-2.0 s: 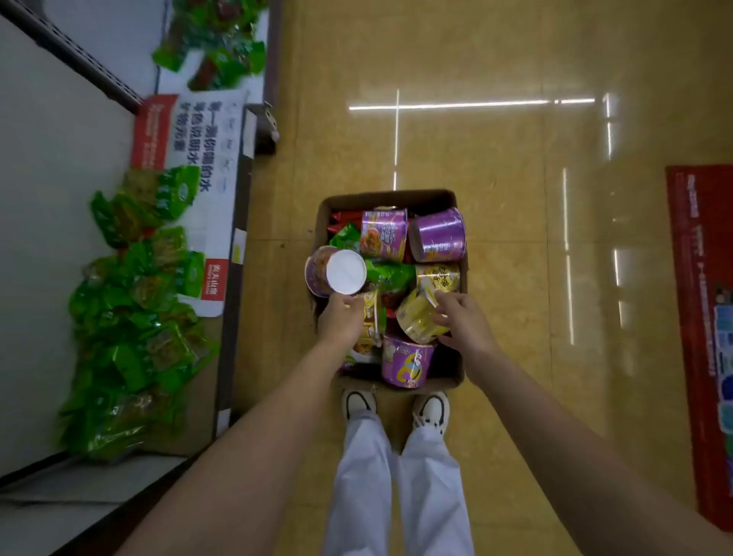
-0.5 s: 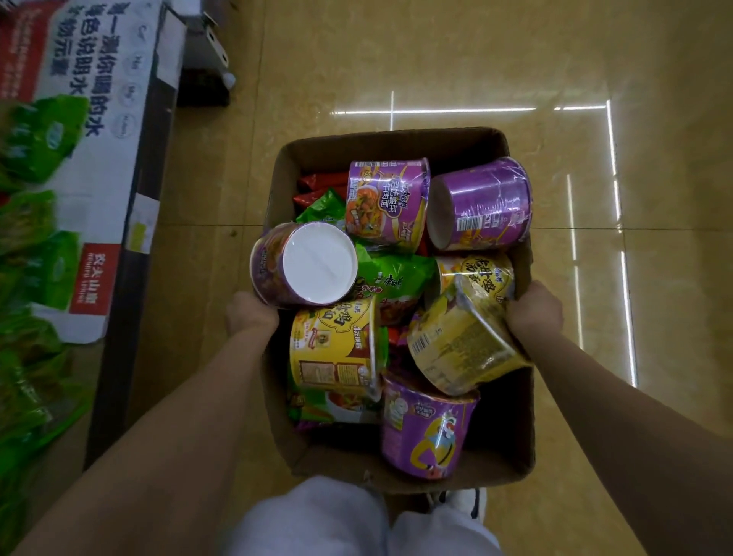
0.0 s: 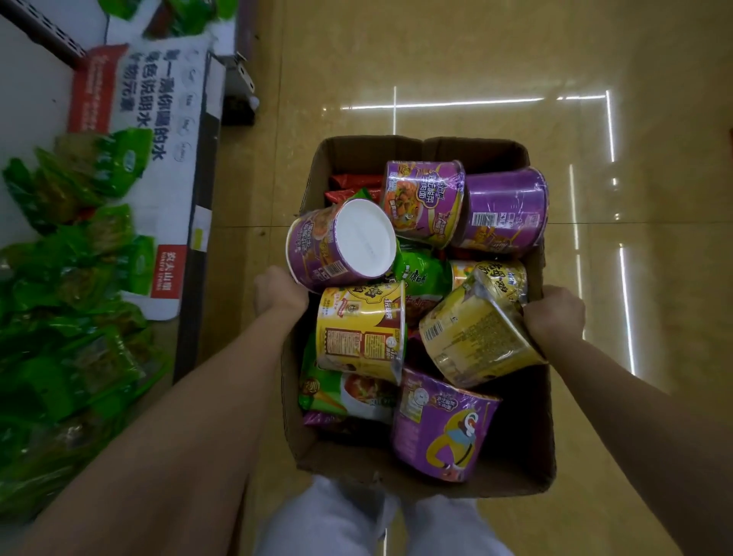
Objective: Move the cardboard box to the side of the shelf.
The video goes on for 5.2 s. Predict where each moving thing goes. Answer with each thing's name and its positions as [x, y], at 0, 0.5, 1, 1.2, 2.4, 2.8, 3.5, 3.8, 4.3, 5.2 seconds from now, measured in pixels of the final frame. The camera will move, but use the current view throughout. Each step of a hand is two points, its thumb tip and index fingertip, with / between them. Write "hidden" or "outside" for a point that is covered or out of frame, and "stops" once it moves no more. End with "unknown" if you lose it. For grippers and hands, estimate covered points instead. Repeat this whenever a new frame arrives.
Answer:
cardboard box of instant noodles: [418, 315] [506, 274] hidden hidden hidden outside outside outside outside outside
yellow instant noodle cup: [361, 330] [324, 321] hidden hidden hidden outside outside outside outside outside
yellow instant noodle cup: [479, 334] outside hidden hidden hidden hidden outside outside outside outside
purple instant noodle cup: [341, 244] [237, 32] hidden hidden hidden hidden outside outside outside outside
purple instant noodle cup: [443, 426] outside hidden hidden hidden hidden hidden outside outside outside
left hand: [299, 281]/[295, 289] [85, 161]/[73, 194] unknown
right hand: [532, 300]/[531, 301] outside unknown

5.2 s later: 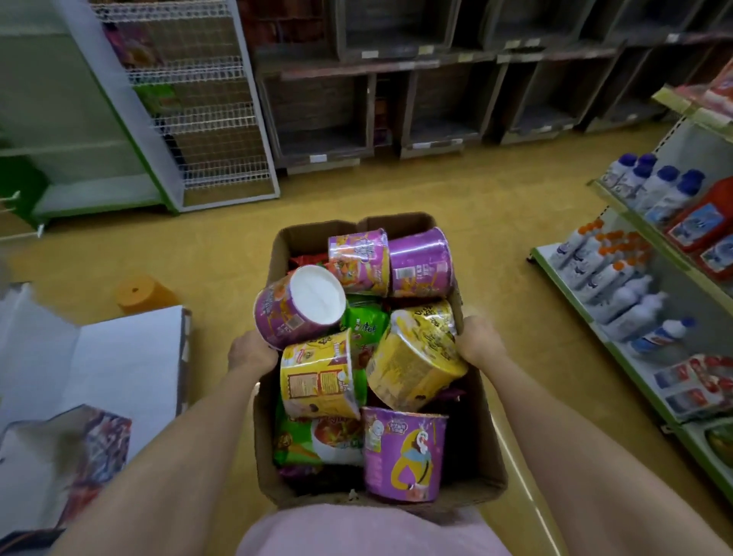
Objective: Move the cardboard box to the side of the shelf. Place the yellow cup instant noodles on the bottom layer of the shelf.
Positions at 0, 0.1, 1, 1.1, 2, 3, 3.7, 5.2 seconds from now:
cardboard box of instant noodles: [373, 361] [369, 350] [373, 211] [374, 200] [388, 128] [375, 125] [376, 178] [373, 186]
yellow instant noodle cup: [320, 376] [319, 362] [346, 201] [345, 188] [373, 114] [360, 107] [362, 167] [363, 167]
yellow instant noodle cup: [413, 361] [405, 347] [404, 192] [402, 181] [414, 109] [392, 104] [388, 162] [378, 165]
purple instant noodle cup: [300, 306] [298, 298] [330, 160] [333, 148] [359, 86] [350, 93] [351, 155] [349, 165]
purple instant noodle cup: [404, 454] [400, 432] [397, 236] [393, 223] [410, 139] [393, 126] [390, 182] [387, 188]
left hand: [279, 348]/[272, 352] [281, 336]/[275, 339] [310, 181]/[308, 187] [313, 169]/[312, 175] [346, 97]/[344, 102] [341, 100]/[339, 106] [344, 163]/[343, 166] [366, 165]/[353, 169]
right hand: [462, 332]/[463, 334] [454, 317]/[454, 317] [427, 179]/[433, 183] [425, 170]/[433, 173] [437, 103]/[438, 108] [412, 97]/[413, 103] [401, 157]/[402, 161] [386, 165]/[385, 166]

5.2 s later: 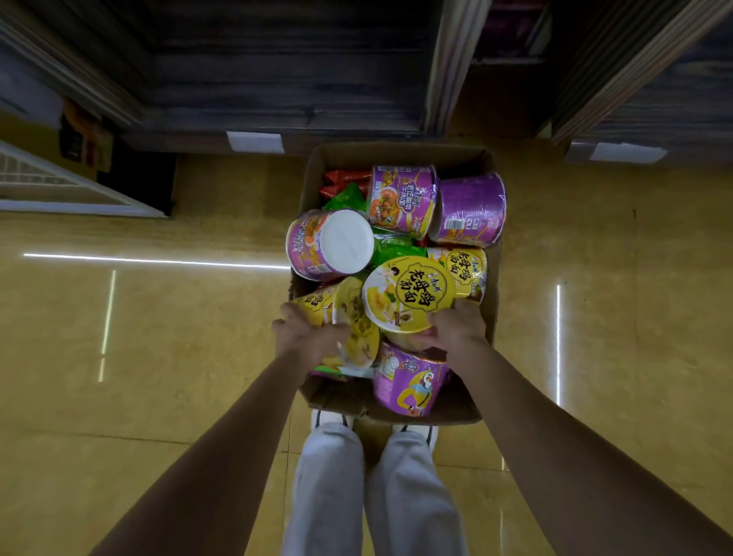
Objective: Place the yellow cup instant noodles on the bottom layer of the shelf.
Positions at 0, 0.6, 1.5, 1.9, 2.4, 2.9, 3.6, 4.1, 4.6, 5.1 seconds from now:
yellow instant noodle cup: [338, 321] [240, 330] outside outside outside outside outside outside [8, 98] [1, 74]
yellow instant noodle cup: [409, 298] [339, 278] outside outside outside outside outside outside [67, 93] [62, 79]
left hand: [344, 331]/[302, 310] [199, 341]/[182, 322] outside outside outside outside outside outside outside outside
right hand: [432, 318]/[434, 305] [375, 309]/[380, 260] outside outside outside outside outside outside [37, 126]/[55, 111] outside/[19, 161]

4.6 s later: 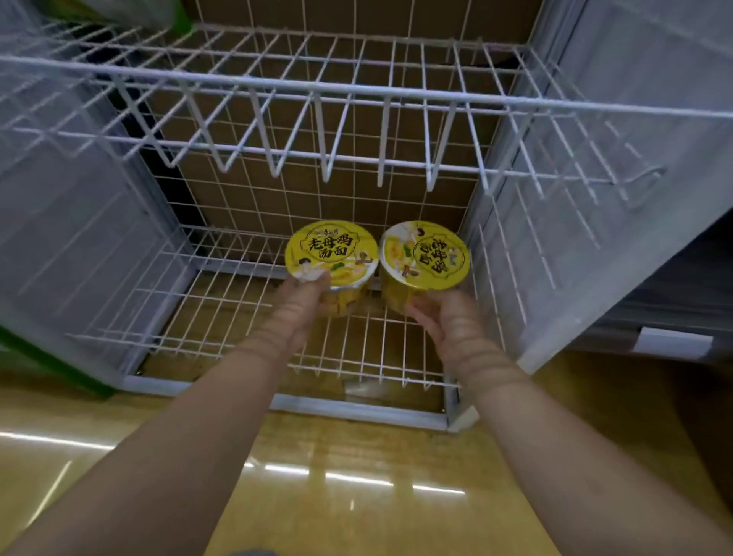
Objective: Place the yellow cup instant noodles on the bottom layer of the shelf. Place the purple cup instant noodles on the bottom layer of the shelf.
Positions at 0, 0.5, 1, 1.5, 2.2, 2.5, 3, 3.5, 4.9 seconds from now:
yellow instant noodle cup: [332, 263] [352, 240] stops
yellow instant noodle cup: [423, 264] [453, 244] stops
left hand: [331, 278]/[321, 276] [395, 316]/[372, 322] outside unknown
right hand: [417, 297]/[423, 282] [448, 355]/[453, 344] outside unknown

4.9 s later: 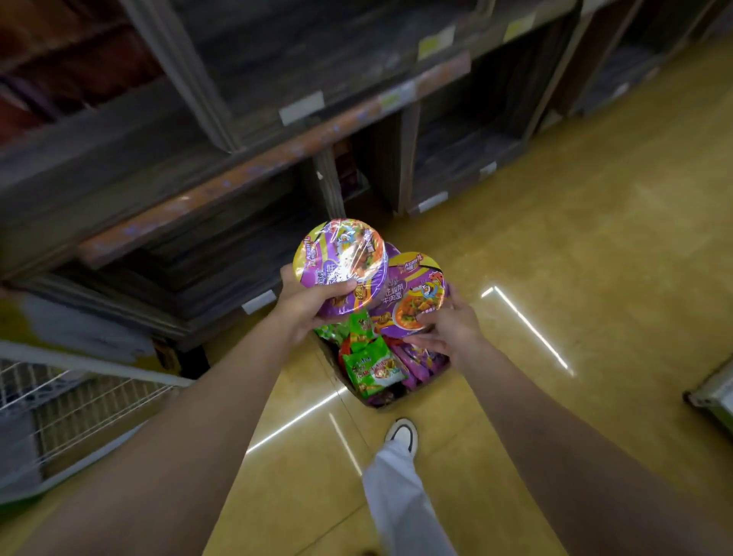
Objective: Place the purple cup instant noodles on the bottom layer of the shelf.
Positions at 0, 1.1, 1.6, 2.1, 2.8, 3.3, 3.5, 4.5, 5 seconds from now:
purple instant noodle cup: [340, 267] hidden hidden hidden hidden hidden hidden outside outside
purple instant noodle cup: [407, 295] outside hidden hidden hidden outside hidden outside outside

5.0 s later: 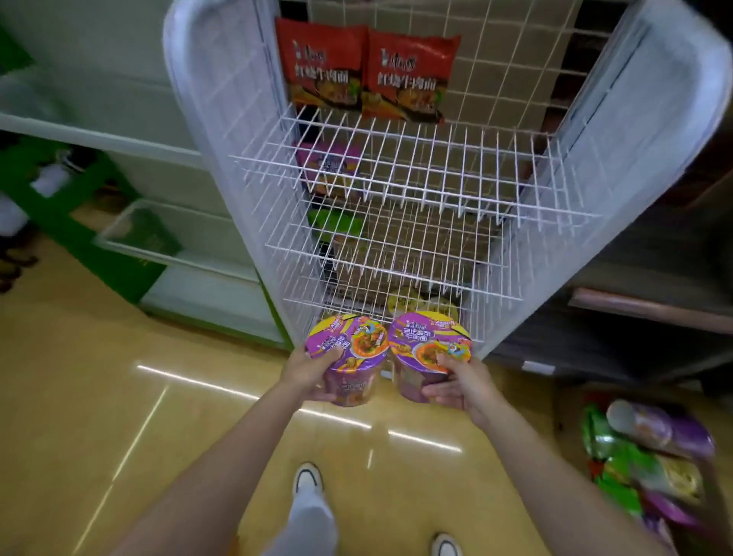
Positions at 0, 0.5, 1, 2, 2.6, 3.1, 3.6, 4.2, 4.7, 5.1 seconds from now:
purple instant noodle cup: [347, 357] [320, 362] [334, 375] [336, 313] [335, 297] [335, 297] [335, 297] hidden hidden hidden
purple instant noodle cup: [428, 353] [383, 369] [383, 384] [372, 316] [372, 308] [372, 308] [372, 308] hidden hidden hidden
left hand: [344, 350]/[329, 347] [319, 353]/[305, 352] [332, 372]/[321, 371] [333, 316]/[329, 316] [359, 331]/[354, 331] [453, 419]/[449, 422] outside outside outside outside
right hand: [434, 355]/[441, 356] [382, 374]/[391, 374] [383, 389]/[388, 389] [369, 320]/[373, 322] [372, 349]/[384, 344] [470, 437]/[477, 436] outside outside outside outside

